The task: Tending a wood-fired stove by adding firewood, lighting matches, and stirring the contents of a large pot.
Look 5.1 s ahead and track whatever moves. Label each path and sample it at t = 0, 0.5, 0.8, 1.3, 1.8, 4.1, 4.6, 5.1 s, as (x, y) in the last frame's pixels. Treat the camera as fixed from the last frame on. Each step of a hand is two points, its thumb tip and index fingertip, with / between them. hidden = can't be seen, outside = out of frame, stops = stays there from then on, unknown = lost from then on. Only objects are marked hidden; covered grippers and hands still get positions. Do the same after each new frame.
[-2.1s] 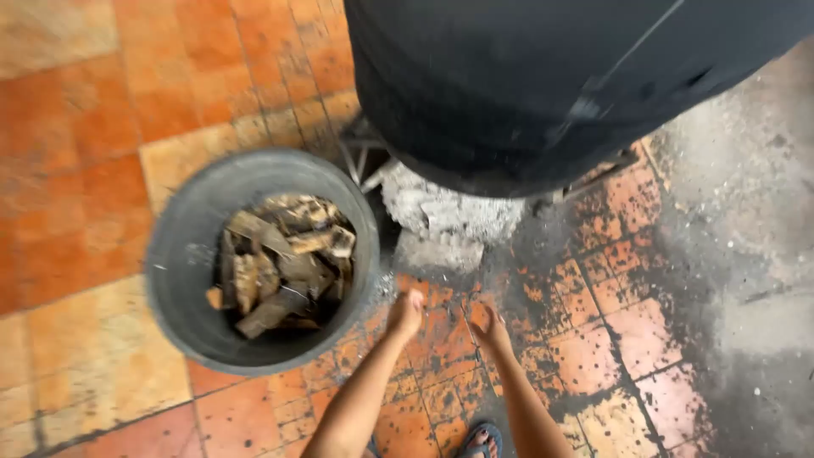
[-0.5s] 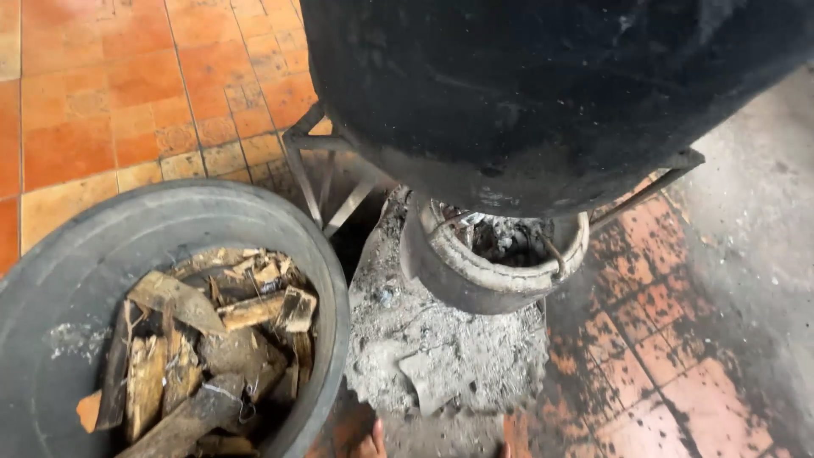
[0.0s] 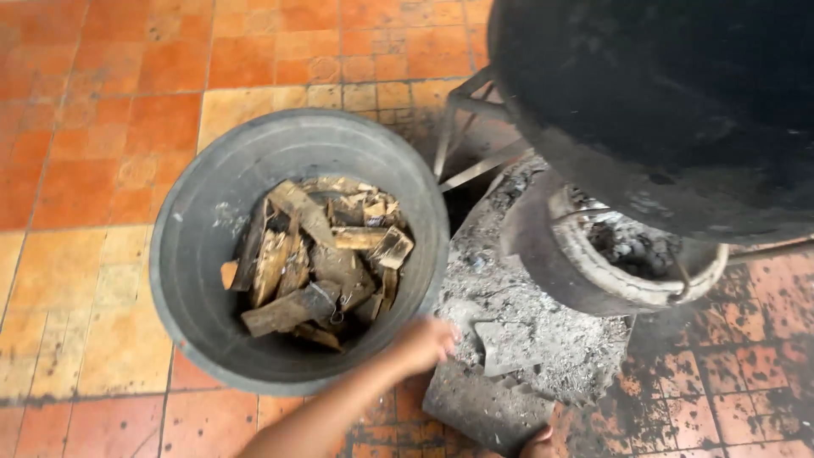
short pale wood chunk: (392, 247) (399, 242) (405, 219) (654, 257) (664, 243) hidden hidden hidden
handful of wood chips: hidden hidden hidden hidden hidden (379, 215) (399, 231) (386, 258)
left hand: (445, 340)/(458, 342) (405, 251)/(417, 236) (406, 224)/(389, 208) (636, 269)/(650, 256) (658, 253)/(655, 236) (370, 244)/(355, 196) (409, 244)/(401, 227) (393, 262)/(391, 252)
right hand: (549, 425)/(536, 436) (505, 412)/(505, 431) (546, 384)/(539, 387) (599, 374)/(583, 373) (612, 377)/(595, 378) unknown

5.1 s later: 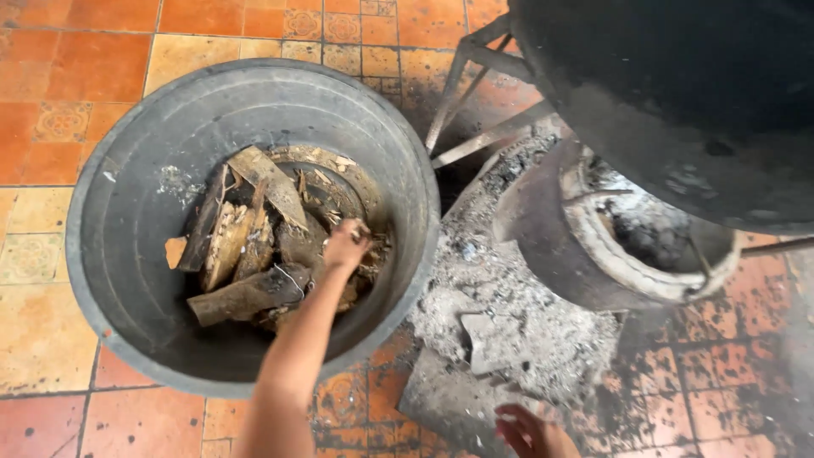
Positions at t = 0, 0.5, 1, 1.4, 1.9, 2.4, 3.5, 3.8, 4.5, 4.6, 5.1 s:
split tan firewood stick: (324, 310) (324, 310) (324, 310) (324, 310) (324, 310) (324, 310) (324, 310) (324, 310) (318, 289) (306, 272) (242, 247)
handful of wood chips: (357, 234) (463, 208) (643, 237) (643, 237) (643, 237) (643, 237) (643, 237) (643, 237) hidden hidden hidden
small white crumpled scrap: hidden hidden (723, 286) (723, 286) (731, 255) hidden hidden hidden hidden hidden hidden
left hand: (366, 239)/(365, 228) (501, 200)/(478, 191) (654, 258)/(642, 218) (688, 294)/(679, 282) (719, 264)/(705, 250) (461, 286)/(460, 274) (374, 301)/(374, 287) (322, 274)/(317, 270) (311, 301)/(300, 281) (297, 292)/(290, 280) (267, 308)/(257, 266)
right hand: (500, 420)/(495, 414) (545, 376)/(536, 364) (618, 366)/(599, 351) (621, 359)/(624, 358) (620, 358)/(624, 354) (584, 353)/(590, 345) (721, 273)/(728, 246) (645, 389)/(688, 400) (495, 410)/(499, 405) (430, 385)/(441, 365) (322, 371)/(337, 335)

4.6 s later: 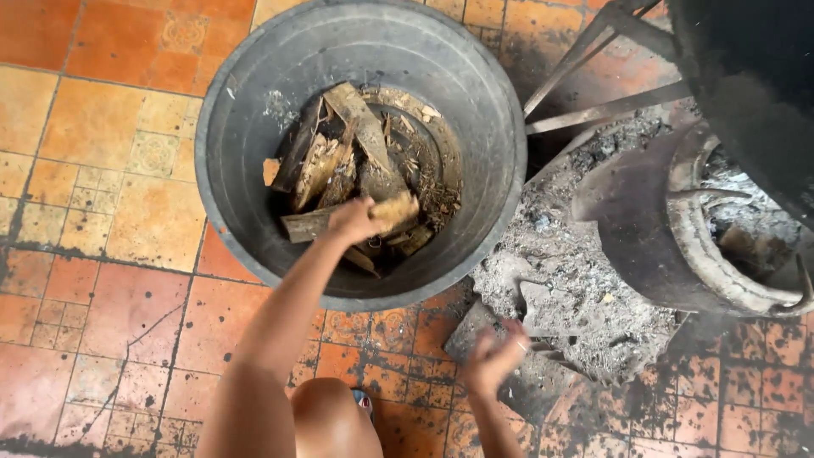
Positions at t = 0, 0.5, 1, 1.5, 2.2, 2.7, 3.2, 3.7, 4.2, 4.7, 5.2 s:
ash-covered tray: (572, 286) (572, 286) (572, 286) (572, 286) (572, 286) (555, 294) (545, 300) (597, 347) stops
round clay stove: (710, 229) (710, 229) (710, 229) (710, 229) (710, 229) (663, 229) (666, 245) (726, 268) stops
split tan firewood stick: (390, 211) (335, 177) (335, 177) (335, 177) (335, 177) (335, 177) (335, 177) (335, 177) (335, 177) hidden hidden
handful of wood chips: hidden (431, 197) (431, 196) (431, 197) (592, 212) (725, 249) (725, 249) hidden hidden hidden hidden
left hand: (382, 227)/(376, 216) (347, 237)/(345, 197) (419, 218)/(426, 208) (416, 214)/(452, 203) (632, 239)/(637, 239) (467, 337)/(450, 329) (451, 319)/(444, 324) (445, 368)/(412, 369) unknown
right hand: (492, 333)/(505, 319) (400, 300)/(416, 272) (394, 297)/(411, 270) (399, 289)/(414, 265) (519, 367)/(534, 348) (571, 390)/(575, 387) (564, 402)/(535, 397) (646, 424)/(625, 437) outside unknown

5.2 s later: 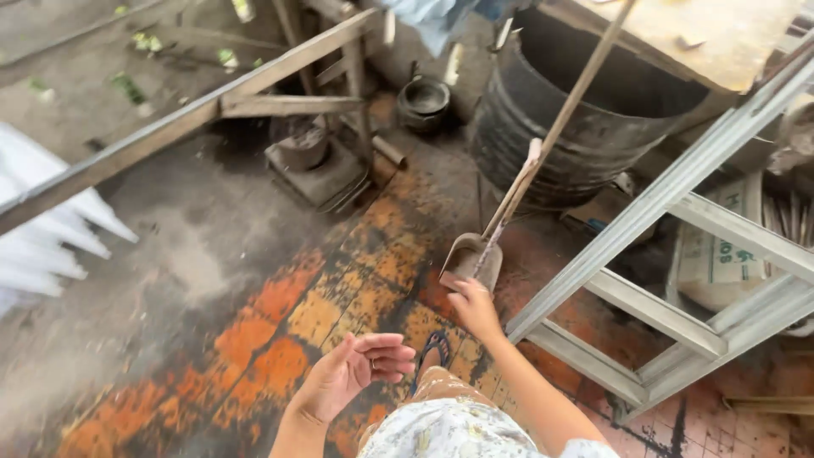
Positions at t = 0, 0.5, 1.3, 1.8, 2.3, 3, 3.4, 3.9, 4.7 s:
wax-coated metal pasta spoon: hidden outside outside outside (532, 52) outside outside outside outside
yellow matchbox: (688, 42) (688, 42) (683, 37) (677, 95) (351, 285) (122, 352) outside outside outside
left hand: (353, 333)/(403, 339) (526, 129)/(529, 134) (614, 7)/outside (595, 1)/outside (525, 128)/(518, 149) outside outside outside outside
right hand: (450, 295)/(451, 283) (575, 256)/(581, 257) (665, 22)/(693, 26) (667, 78)/(688, 79) (361, 272)/(357, 282) (137, 348)/(132, 361) outside outside outside

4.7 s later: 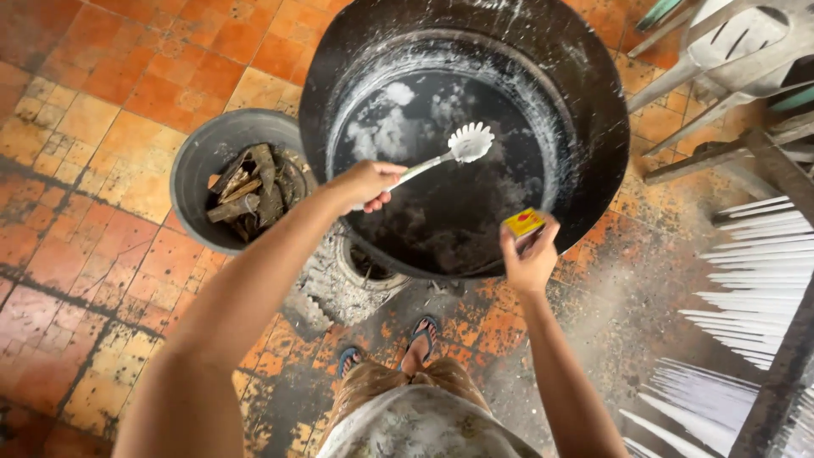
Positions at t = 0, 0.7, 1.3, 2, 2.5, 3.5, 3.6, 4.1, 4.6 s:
wax-coated metal pasta spoon: (430, 163) (238, 261) (229, 300) (256, 299) (249, 253) (478, 178) (478, 176) (412, 201) (265, 280)
yellow matchbox: (523, 225) (522, 226) (517, 226) (520, 227) (527, 225) (547, 217) (548, 217) (551, 229) (534, 234)
left hand: (394, 179)/(401, 172) (133, 305)/(179, 270) (135, 337)/(180, 313) (160, 371)/(199, 335) (146, 362)/(171, 316) (462, 186)/(463, 183) (459, 184)/(460, 182) (372, 208)/(381, 200) (168, 331)/(200, 301)
right hand: (504, 229)/(538, 216) (502, 219)/(534, 219) (499, 222)/(527, 223) (501, 223)/(528, 224) (512, 224)/(540, 222) (523, 215)/(565, 214) (524, 216)/(565, 215) (529, 225)/(570, 227) (517, 229)/(545, 229)

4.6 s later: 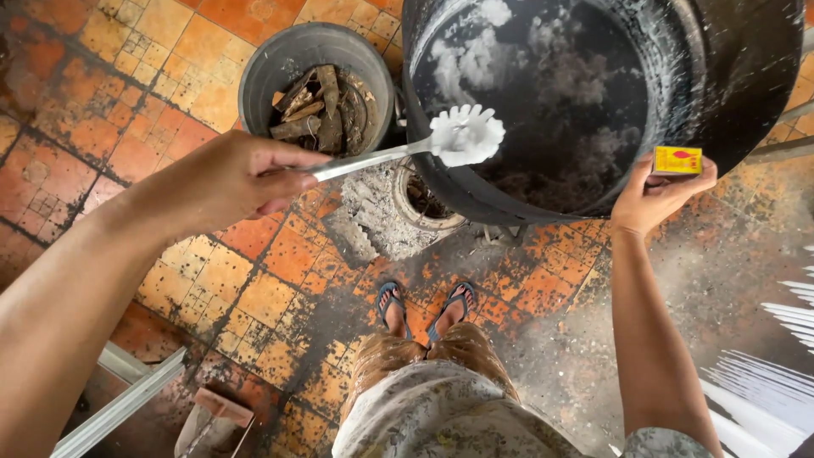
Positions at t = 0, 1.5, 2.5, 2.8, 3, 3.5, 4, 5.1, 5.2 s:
wax-coated metal pasta spoon: (394, 154) (385, 211) (397, 212) (377, 211) (361, 201) (448, 135) (467, 150) (497, 112) (504, 101)
yellow matchbox: (677, 162) (668, 158) (664, 157) (668, 149) (658, 137) (672, 147) (669, 146) (658, 143) (661, 145)
left hand: (301, 186)/(325, 166) (345, 239)/(362, 222) (373, 246)/(381, 228) (361, 253)/(364, 238) (340, 263)/(348, 248) (401, 240)/(404, 208) (414, 219)/(423, 201) (474, 107)/(467, 104) (465, 97)/(458, 90)
right hand: (656, 154)/(692, 158) (648, 157)/(678, 155) (663, 161)/(659, 164) (648, 145)/(677, 149) (637, 136)/(674, 138) (648, 145)/(689, 146) (642, 150)/(692, 143) (641, 143)/(678, 141) (642, 144)/(679, 142)

